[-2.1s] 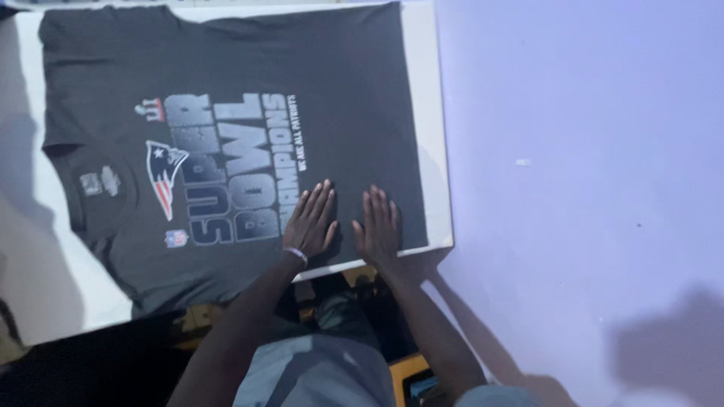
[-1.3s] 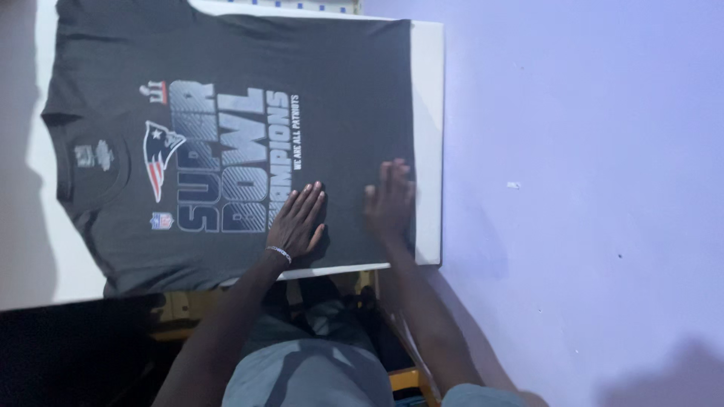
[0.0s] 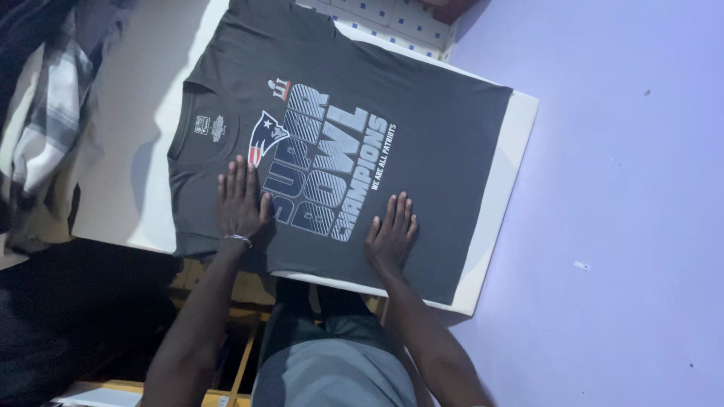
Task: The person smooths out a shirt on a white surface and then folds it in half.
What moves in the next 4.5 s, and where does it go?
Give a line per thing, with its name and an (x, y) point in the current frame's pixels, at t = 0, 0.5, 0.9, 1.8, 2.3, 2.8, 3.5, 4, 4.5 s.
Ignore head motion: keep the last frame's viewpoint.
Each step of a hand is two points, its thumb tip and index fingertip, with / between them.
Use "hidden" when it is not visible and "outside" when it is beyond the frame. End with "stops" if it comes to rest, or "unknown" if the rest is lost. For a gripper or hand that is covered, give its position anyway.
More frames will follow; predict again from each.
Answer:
left hand: (265, 194)/(244, 163) (213, 188)/(172, 165) (244, 176)/(210, 147) (285, 106)/(277, 65) (233, 48)/(204, 10) (332, 130)/(354, 107) (313, 34)/(303, 30) (309, 41)/(301, 35) (302, 34)/(302, 30)
right hand: (376, 220)/(396, 196) (376, 219)/(396, 196) (369, 216)/(389, 193) (362, 218)/(381, 194) (362, 216)/(381, 194) (358, 219)/(376, 195) (352, 220)/(370, 198) stops

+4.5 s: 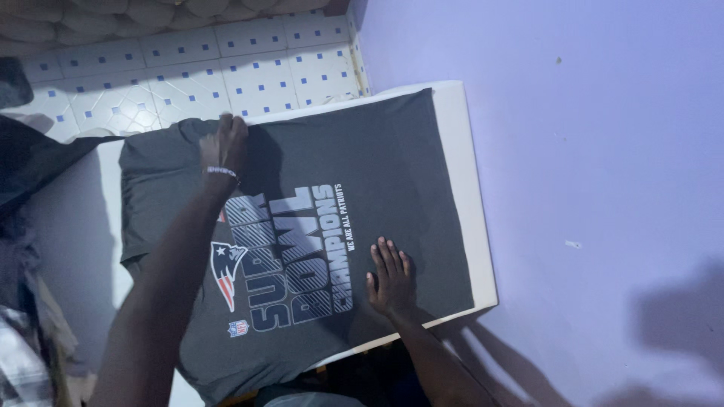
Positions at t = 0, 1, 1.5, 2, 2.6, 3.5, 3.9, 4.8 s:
left hand: (239, 132)/(237, 128) (325, 167)/(337, 138) (384, 163)/(401, 139) (412, 140)/(411, 103) (429, 145)/(422, 106) (315, 243)/(293, 218) (313, 241)/(293, 214) (315, 241)/(299, 212)
right hand: (370, 274)/(376, 246) (368, 278)/(373, 249) (366, 283)/(372, 252) (363, 282)/(368, 253) (363, 281)/(368, 251) (333, 213)/(338, 182) (408, 163)/(425, 137) (388, 114)/(405, 86)

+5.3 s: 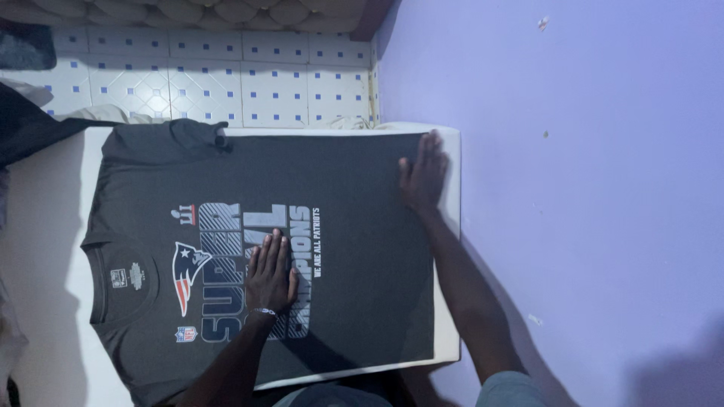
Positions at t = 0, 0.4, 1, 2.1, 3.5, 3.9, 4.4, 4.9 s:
left hand: (293, 270)/(282, 239) (293, 271)/(282, 240) (291, 270)/(278, 237) (302, 314)/(291, 280) (285, 350)/(275, 319) (286, 351)/(274, 319) (273, 345)/(257, 316) (150, 344)/(110, 330)
right hand: (398, 160)/(422, 135) (340, 206)/(359, 174) (346, 235)/(369, 205) (335, 321)/(361, 300) (401, 372)/(435, 358) (340, 346)/(366, 329) (282, 332)/(300, 304) (284, 330)/(302, 302)

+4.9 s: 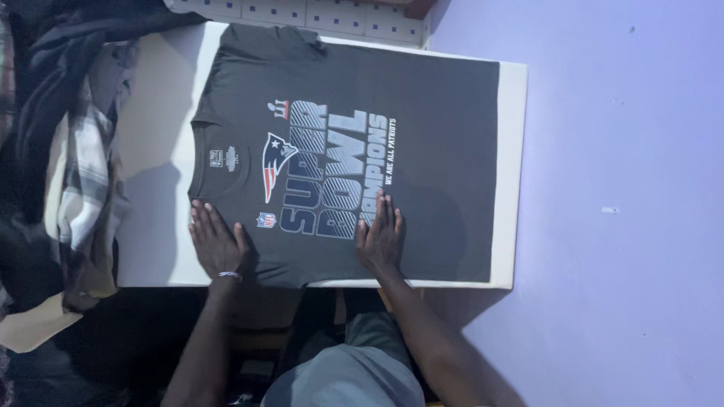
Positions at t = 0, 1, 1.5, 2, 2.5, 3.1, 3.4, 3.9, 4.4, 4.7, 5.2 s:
dark gray Super Bowl T-shirt: (344, 167) (344, 167) (344, 167) (344, 167) (344, 167) (344, 167) (344, 167) (344, 167) (324, 195) stops
left hand: (238, 222)/(205, 203) (275, 128)/(251, 100) (244, 89)/(214, 59) (290, 195)/(267, 163) (227, 235)/(196, 217) (234, 236)/(196, 214) (218, 259)/(178, 246) (213, 304)/(193, 307) (224, 317)/(223, 323) (218, 325)/(221, 321) (228, 327)/(231, 335)
right hand: (362, 222)/(383, 195) (353, 222)/(373, 194) (355, 219)/(375, 192) (354, 221)/(372, 193) (358, 222)/(374, 195) (359, 225)/(377, 198) (337, 260)/(353, 238) (290, 312)/(304, 303) (281, 320)/(285, 315) (292, 323)/(295, 315) (276, 333)/(272, 326)

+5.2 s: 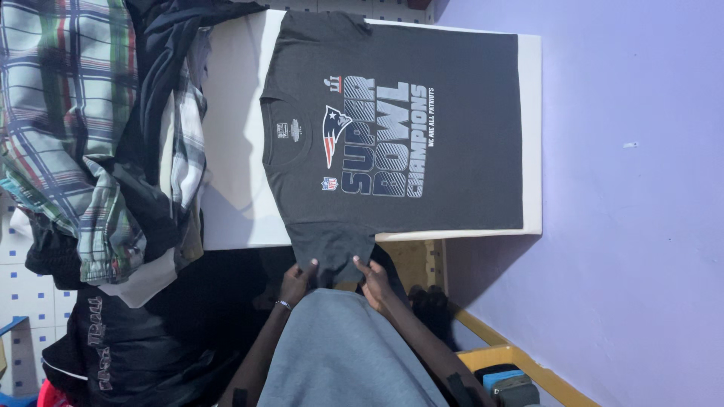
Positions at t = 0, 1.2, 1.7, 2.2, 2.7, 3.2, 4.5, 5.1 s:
dark gray Super Bowl T-shirt: (389, 133) (390, 121) (390, 120) (394, 117) (391, 120) (392, 121) (392, 109) (396, 98)
left hand: (313, 260)/(314, 269) (310, 190)/(312, 188) (307, 172)/(301, 166) (300, 206)/(291, 206) (288, 213)/(284, 213) (318, 176)/(304, 169) (294, 195)/(284, 190) (296, 193)/(291, 195)
right hand: (358, 257)/(351, 256) (366, 208)/(367, 197) (372, 168)/(376, 167) (376, 207)/(381, 205) (379, 215)/(385, 214) (372, 180)/(380, 172) (335, 157)/(337, 145) (314, 145)/(316, 136)

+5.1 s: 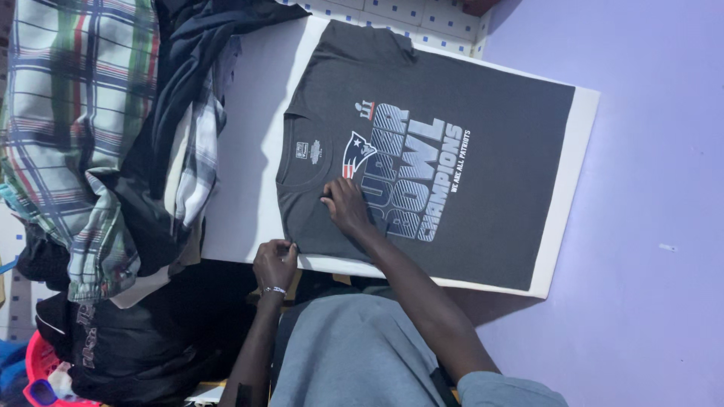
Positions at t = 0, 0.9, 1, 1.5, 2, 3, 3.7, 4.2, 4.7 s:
left hand: (294, 246)/(287, 246) (289, 245)/(280, 248) (288, 245)/(280, 248) (333, 252)/(333, 248) (373, 274)/(384, 263) (336, 247)/(338, 214) (355, 246)/(359, 217) (324, 238)/(312, 203) (322, 235)/(305, 200)
right hand: (323, 200)/(327, 192) (324, 200)/(327, 194) (323, 200)/(327, 193) (362, 218)/(372, 214) (376, 221)/(382, 216) (361, 247)/(381, 223) (358, 244)/(366, 219) (356, 250)/(372, 223) (367, 266)/(386, 241)

